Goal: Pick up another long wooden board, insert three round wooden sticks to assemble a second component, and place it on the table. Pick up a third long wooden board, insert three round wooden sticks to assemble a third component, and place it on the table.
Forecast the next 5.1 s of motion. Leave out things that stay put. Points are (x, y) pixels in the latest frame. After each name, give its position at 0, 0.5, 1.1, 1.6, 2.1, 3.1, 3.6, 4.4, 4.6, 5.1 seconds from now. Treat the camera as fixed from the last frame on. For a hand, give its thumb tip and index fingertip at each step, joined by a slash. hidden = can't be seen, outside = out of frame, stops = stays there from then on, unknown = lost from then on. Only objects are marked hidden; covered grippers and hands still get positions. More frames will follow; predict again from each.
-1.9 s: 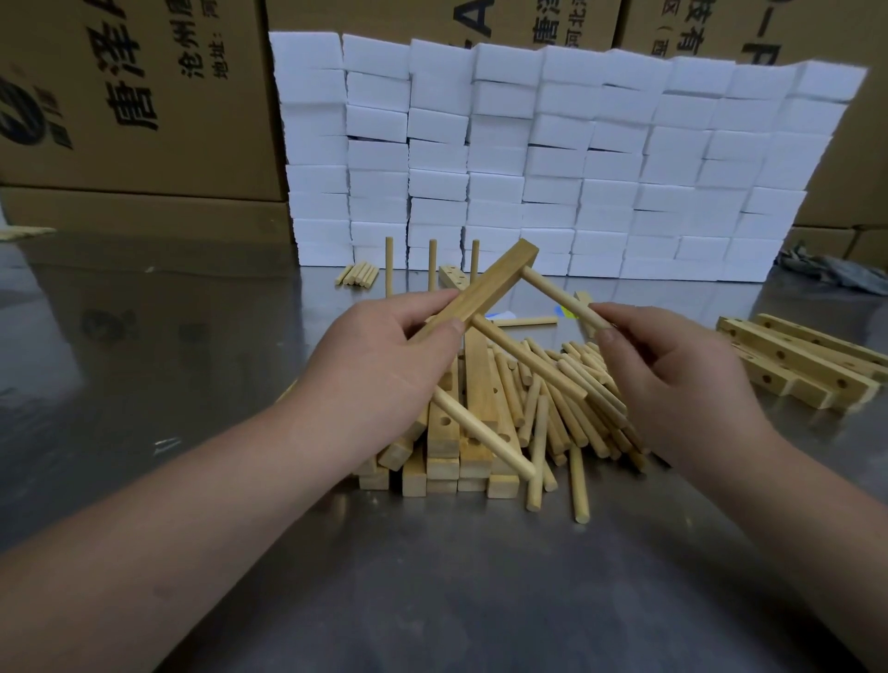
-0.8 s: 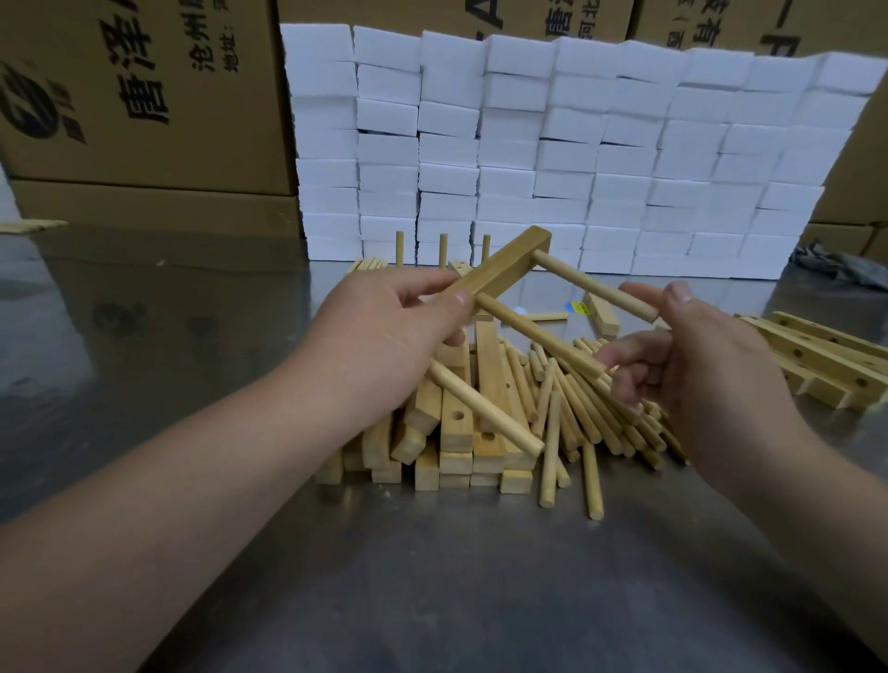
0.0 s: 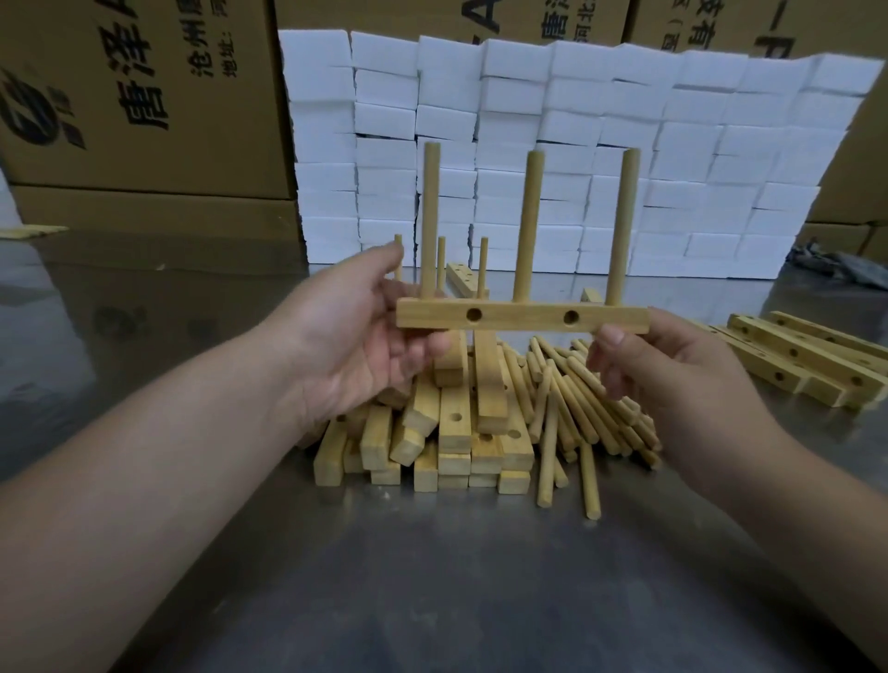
wooden board with round pegs: (522, 316) (525, 317) (422, 250) (433, 312) (441, 313) (414, 299) (447, 294) stops
round wooden stick: (623, 226) (633, 238) (475, 192) (485, 271) (484, 275) (450, 263) (484, 261) (487, 255) stops
left hand: (407, 251)/(447, 303) (446, 304)/(450, 282) (372, 255)/(357, 238) (379, 308)/(378, 303) (398, 316)/(396, 298) (375, 301)/(358, 309) (405, 294)/(388, 305) (391, 210)/(393, 231) (417, 252)/(425, 281) (444, 351)/(429, 310)
right hand: (593, 329)/(584, 347) (590, 326)/(576, 347) (587, 338)/(572, 326) (592, 344)/(560, 333) (588, 352)/(552, 357) (575, 368)/(542, 370) (570, 370)/(544, 377) (592, 363)/(583, 343) (596, 374)/(589, 368) (590, 383)/(599, 375)

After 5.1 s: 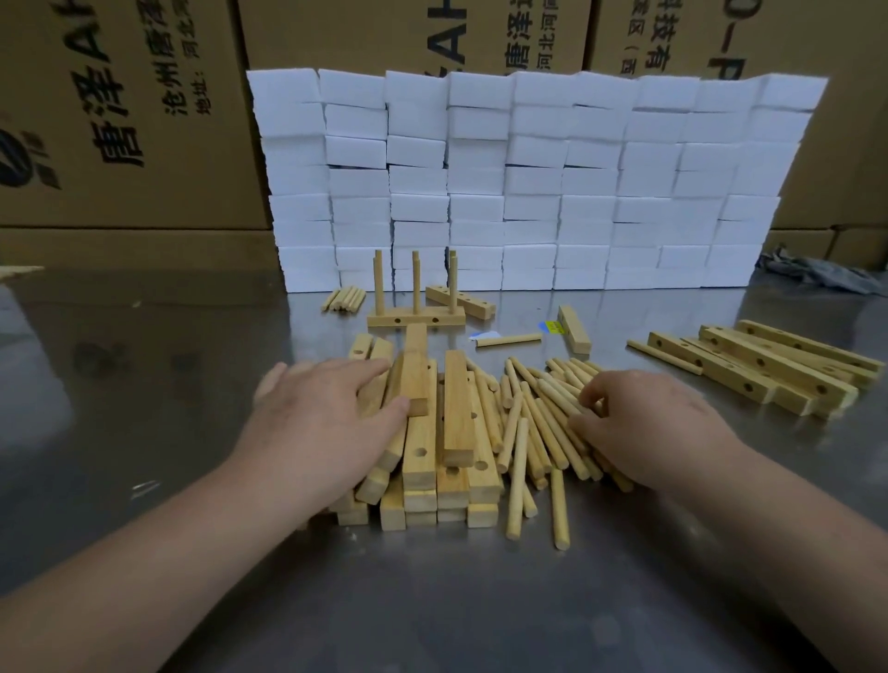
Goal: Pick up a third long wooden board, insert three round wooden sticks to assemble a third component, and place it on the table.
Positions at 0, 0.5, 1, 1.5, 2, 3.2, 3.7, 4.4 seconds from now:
long wooden board with holes: (358, 351) (350, 371) (351, 370) (354, 341) (396, 326) (432, 336) (436, 340) (441, 343)
round wooden stick: hidden hidden (558, 402) (559, 395) (561, 370) (523, 335) stops
left hand: (409, 384)/(395, 341) (378, 346)/(385, 325) (385, 383)/(354, 347) (319, 348)/(325, 314) (394, 363)/(383, 345) (401, 364)/(435, 304) (408, 372)/(445, 314) (428, 382)/(459, 337)
right hand: (560, 405)/(570, 396) (567, 403)/(561, 400) (583, 415)/(574, 419) (601, 419)/(582, 424) (603, 398)/(567, 358) (552, 367)/(521, 348) (546, 367)/(519, 353) (549, 342)/(506, 371)

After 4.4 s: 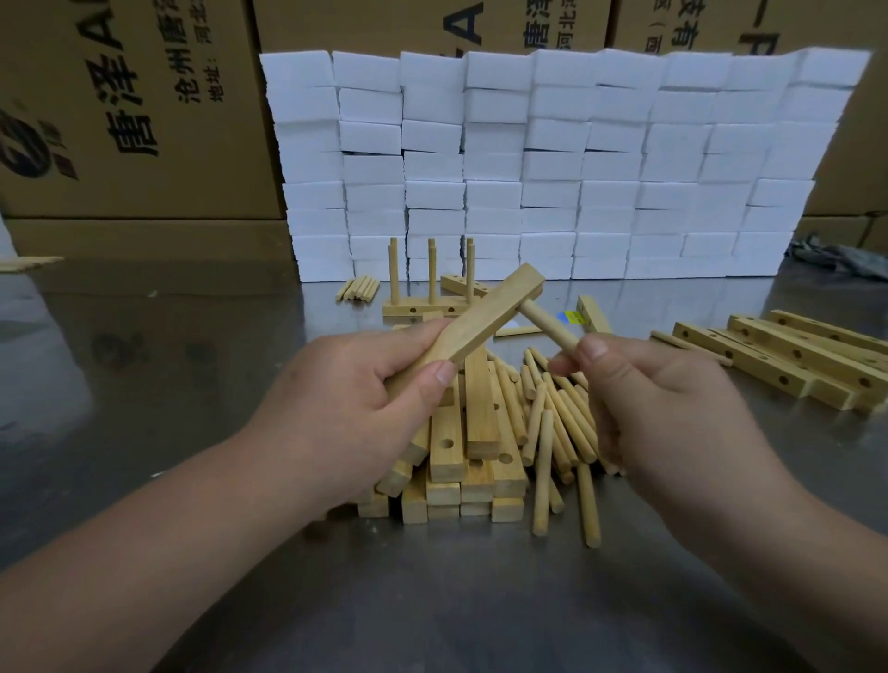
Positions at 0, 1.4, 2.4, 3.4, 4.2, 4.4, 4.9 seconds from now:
long wooden board with holes: (469, 329) (430, 323) (452, 304) (420, 277) (411, 292) (419, 295) (420, 283)
round wooden stick: (555, 329) (535, 269) (560, 286) (521, 244) (496, 242) (511, 261) (514, 233)
round wooden stick: hidden (498, 349) (508, 346) (494, 311) (487, 296) (494, 311) (499, 284)
round wooden stick: hidden hidden hidden hidden (578, 354) (495, 360) (464, 369)
left hand: (455, 370)/(491, 322) (408, 335)/(444, 309) (423, 334)/(453, 284) (391, 307)/(421, 282) (391, 329)/(426, 296) (386, 321)/(418, 292) (381, 305)/(415, 288)
right hand: (583, 329)/(536, 360) (541, 390)/(539, 406) (542, 378)/(519, 361) (576, 362)/(570, 385) (613, 356)/(600, 379) (548, 366)/(504, 368) (514, 380)/(481, 372)

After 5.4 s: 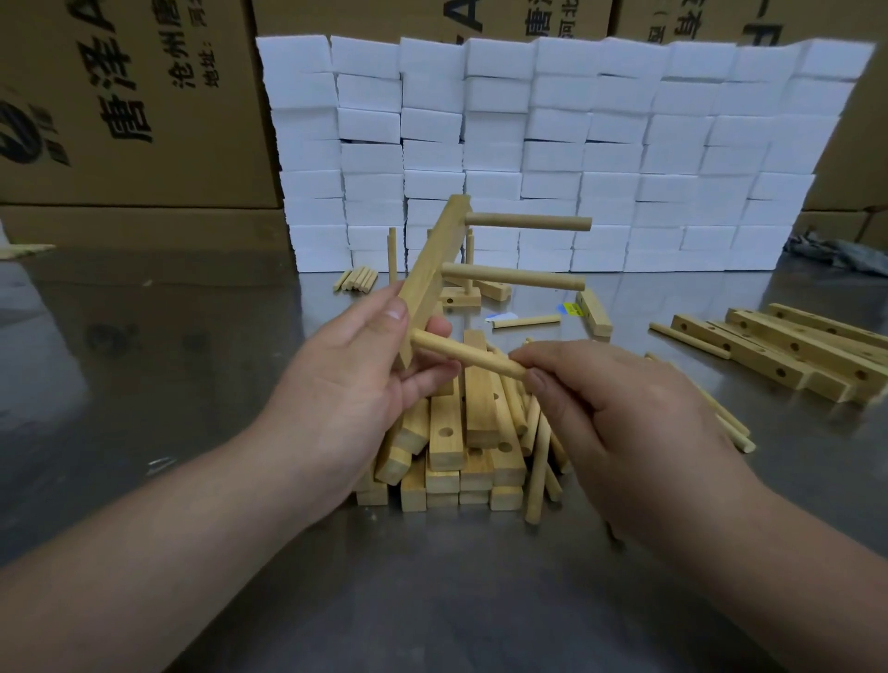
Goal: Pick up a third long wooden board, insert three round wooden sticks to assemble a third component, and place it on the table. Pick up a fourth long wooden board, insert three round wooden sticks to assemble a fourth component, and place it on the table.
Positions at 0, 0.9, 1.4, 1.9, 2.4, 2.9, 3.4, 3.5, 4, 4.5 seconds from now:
long wooden board with holes: (431, 272) (450, 265) (453, 277) hidden (478, 320) (507, 325) (496, 333) (462, 292) (415, 272) (427, 294)
round wooden stick: (529, 221) (555, 218) (553, 233) (533, 165) (613, 220) (622, 242) (619, 253) (585, 202) (466, 227) (462, 259)
round wooden stick: (513, 276) (534, 285) (537, 292) (483, 194) (487, 215) (517, 231) (505, 246) (468, 197) (416, 226) (427, 261)
round wooden stick: (475, 355) (490, 370) (499, 370) (393, 230) (344, 199) (402, 215) (387, 231) (344, 191) (362, 225) (385, 261)
left hand: (394, 299)/(426, 276) (425, 316)/(465, 273) (444, 314)/(472, 272) (345, 271)/(390, 288) (338, 251)/(382, 307) (420, 316)/(425, 287) (417, 331)/(422, 305) (396, 299)/(401, 268) (372, 280)/(365, 267) (390, 303)/(383, 303)
right hand: (520, 376)/(495, 365) (518, 393)/(492, 368) (528, 383)/(500, 414) (591, 337)/(544, 333) (572, 329)/(551, 319) (595, 332)/(580, 328) (593, 336)/(608, 277) (598, 336)/(618, 274) (586, 363)/(555, 348) (568, 380)/(545, 347)

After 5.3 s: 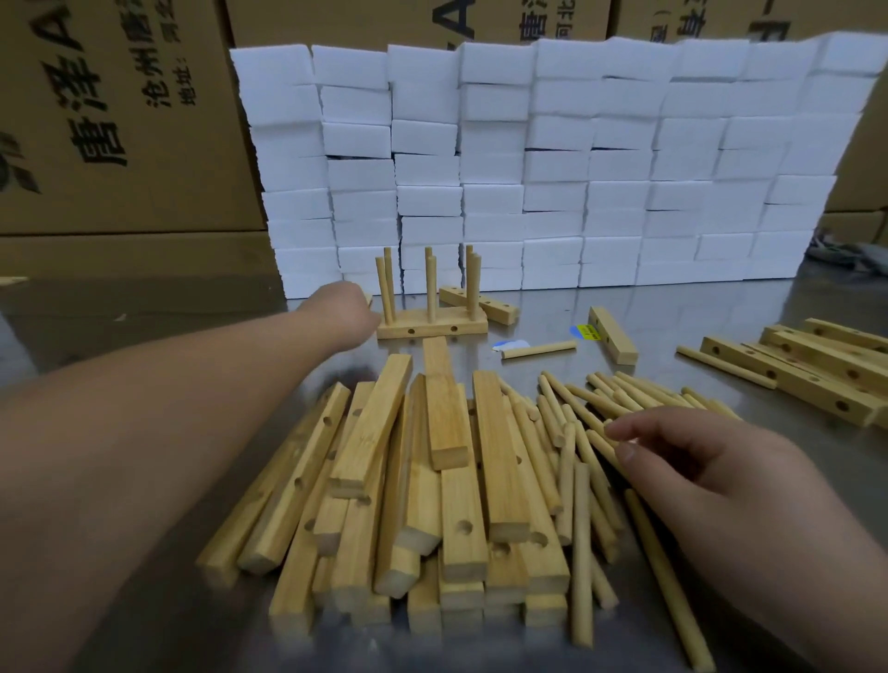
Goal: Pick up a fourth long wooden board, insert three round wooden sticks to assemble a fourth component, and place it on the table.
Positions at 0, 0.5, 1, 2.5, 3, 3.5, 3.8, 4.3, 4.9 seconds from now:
long wooden board with holes: (370, 423) (375, 411) (379, 398) (413, 374) (465, 396) (423, 360) (426, 364) (428, 361) (441, 363)
round wooden stick: hidden hidden hidden (570, 359) (568, 406) (566, 357) stops
left hand: (371, 311)/(361, 318) (435, 376)/(451, 362) (395, 441)/(411, 390) (332, 352)/(368, 406) (382, 365)/(409, 444) (327, 339)/(375, 404) (343, 344)/(386, 418) (349, 344)/(404, 398) (371, 367)/(415, 426)
right hand: (614, 453)/(586, 449) (617, 436)/(598, 408) (610, 419)/(585, 414) (638, 391)/(595, 360) (605, 410)/(543, 347) (638, 393)/(586, 335) (634, 398)/(585, 342) (610, 404)/(562, 353) (589, 408)/(564, 361)

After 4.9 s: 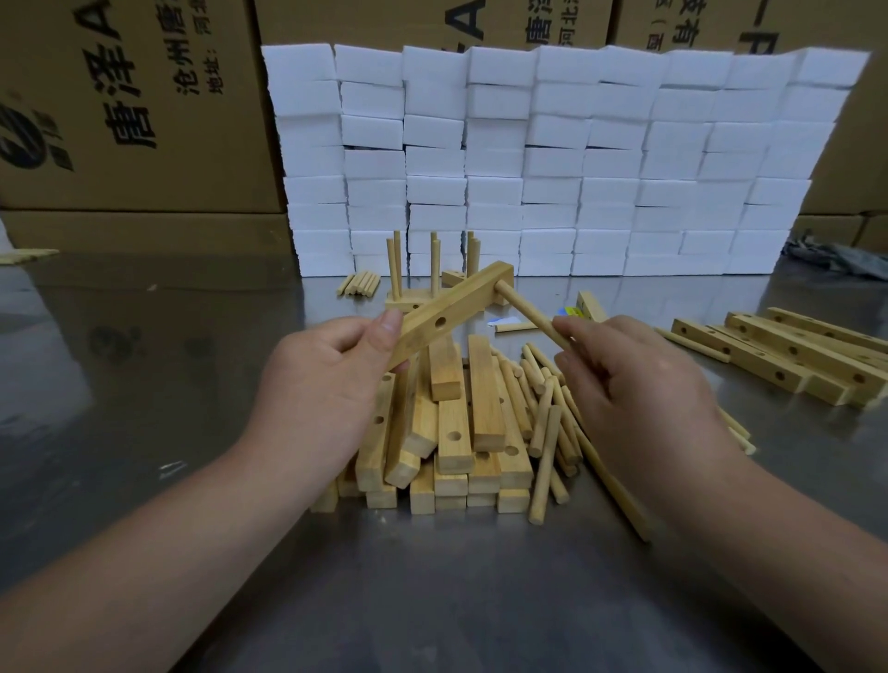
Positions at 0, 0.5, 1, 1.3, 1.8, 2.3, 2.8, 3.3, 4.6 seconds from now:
long wooden board with holes: (441, 314) (436, 318) (441, 321) (445, 324) (448, 324) (453, 330) (451, 329) (455, 330) (426, 320)
round wooden stick: (537, 318) (539, 318) (544, 317) (549, 315) (551, 322) (551, 325) (551, 324) (556, 325) (534, 308)
left hand: (391, 304)/(420, 357) (427, 333)/(426, 342) (432, 337)/(431, 340) (437, 341)/(440, 347) (437, 339)/(440, 343) (442, 346)/(453, 324) (442, 352)/(457, 329) (447, 362)/(459, 324) (412, 347)/(437, 324)
right hand: (555, 354)/(539, 319) (564, 358)/(549, 329) (569, 341)/(553, 312) (571, 331)/(560, 301) (561, 339)/(547, 303) (558, 341)/(543, 308) (570, 343)/(540, 324) (580, 336)/(550, 356) (533, 389)/(515, 381)

